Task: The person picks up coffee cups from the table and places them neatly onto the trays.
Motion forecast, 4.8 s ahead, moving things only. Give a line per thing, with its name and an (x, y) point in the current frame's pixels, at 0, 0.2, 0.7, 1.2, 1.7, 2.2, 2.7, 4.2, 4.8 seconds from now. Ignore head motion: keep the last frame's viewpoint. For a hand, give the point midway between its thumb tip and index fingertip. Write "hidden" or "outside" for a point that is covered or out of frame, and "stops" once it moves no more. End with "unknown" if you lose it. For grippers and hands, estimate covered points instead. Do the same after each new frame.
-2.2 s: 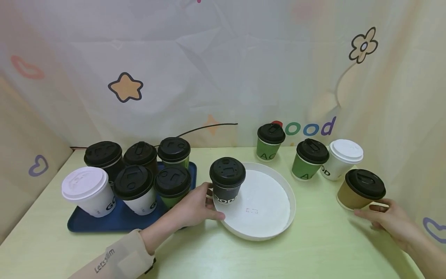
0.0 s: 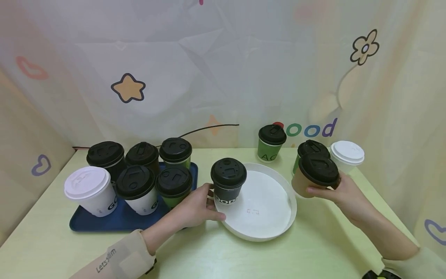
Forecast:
brown paper cup with black lid: (314, 176) (301, 175) (274, 177) (263, 174) (254, 170) (248, 166) stops
right hand: (304, 176) (294, 174) (271, 176) (260, 172) (255, 166) (249, 162) (247, 161) (297, 180) (320, 185)

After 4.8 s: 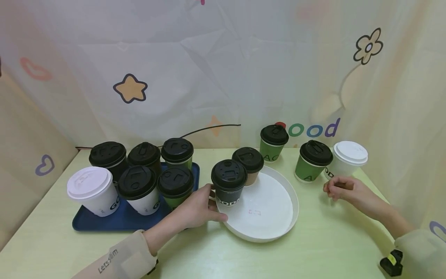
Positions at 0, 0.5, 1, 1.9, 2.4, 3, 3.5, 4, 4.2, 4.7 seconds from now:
white paper cup with white lid: (346, 160) (346, 160) (346, 160) (343, 161) (349, 166) (353, 174) (328, 179) (296, 176) (289, 174) (281, 171)
right hand: (323, 186) (339, 183) (338, 169) (334, 157) (339, 163) (344, 173) (322, 179) (293, 175) (285, 173) (278, 171)

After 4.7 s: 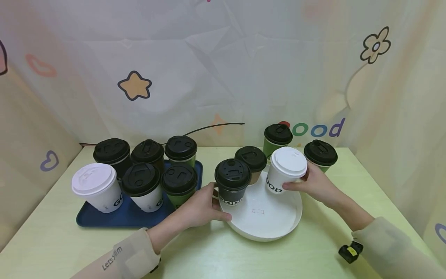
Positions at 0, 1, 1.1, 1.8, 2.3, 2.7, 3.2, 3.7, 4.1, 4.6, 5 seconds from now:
brown paper cup with black lid: (251, 164) (251, 164) (251, 164) (244, 164) (236, 170) (231, 182) (235, 196) stops
white paper cup with white lid: (285, 170) (280, 171) (280, 171) (275, 167) (265, 163) (253, 161) (243, 163) stops
black paper cup with black lid: (233, 182) (233, 182) (233, 182) (233, 188) (240, 199) (252, 208) (270, 212) (274, 212) stops
right hand: (281, 170) (284, 176) (287, 179) (289, 181) (282, 171) (274, 165) (263, 164) (262, 162) (287, 154) (329, 145) (329, 145)

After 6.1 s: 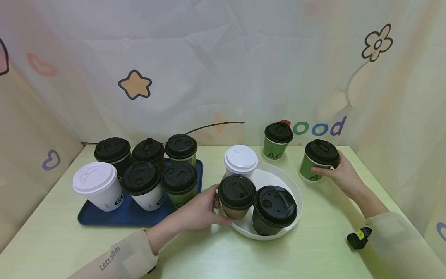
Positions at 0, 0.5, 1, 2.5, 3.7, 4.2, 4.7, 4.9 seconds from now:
green paper cup with black lid: (318, 160) (321, 161) (310, 157) (270, 162) stops
right hand: (310, 157) (313, 157) (304, 155) (270, 156) (289, 150) (283, 145) (279, 142) (280, 142)

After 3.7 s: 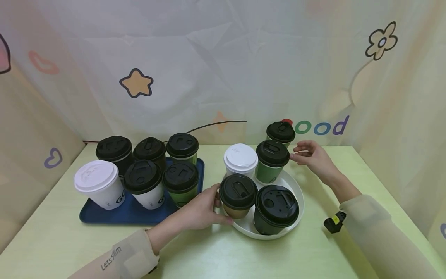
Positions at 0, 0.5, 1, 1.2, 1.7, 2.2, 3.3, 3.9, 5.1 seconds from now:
green paper cup with black lid: (280, 135) (280, 135) (279, 136) (279, 136) (289, 139) (302, 151) (312, 164) (304, 176) (296, 186)
right hand: (290, 150) (285, 144) (281, 141) (282, 141) (286, 141) (298, 146) (310, 161) (304, 174) (297, 183)

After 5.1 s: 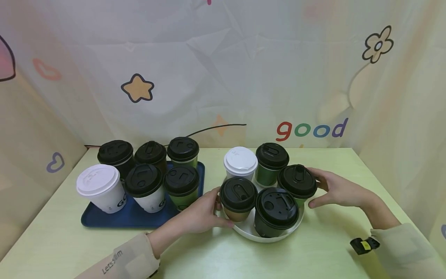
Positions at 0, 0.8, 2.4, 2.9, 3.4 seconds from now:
brown paper cup with black lid: (238, 199) (242, 198) (272, 191) stops
white paper cup with white lid: (240, 164) (244, 163) (276, 159) (278, 158) (279, 157)
green paper cup with black lid: (270, 164) (275, 164) (305, 161) (308, 161) (309, 161)
green paper cup with black lid: (296, 188) (300, 187) (332, 185) stops
round white tray: (263, 203) (266, 202) (295, 198) stops
black paper cup with black lid: (275, 212) (279, 212) (309, 207) stops
left hand: (233, 203) (235, 198) (263, 195) (261, 191) (256, 188)

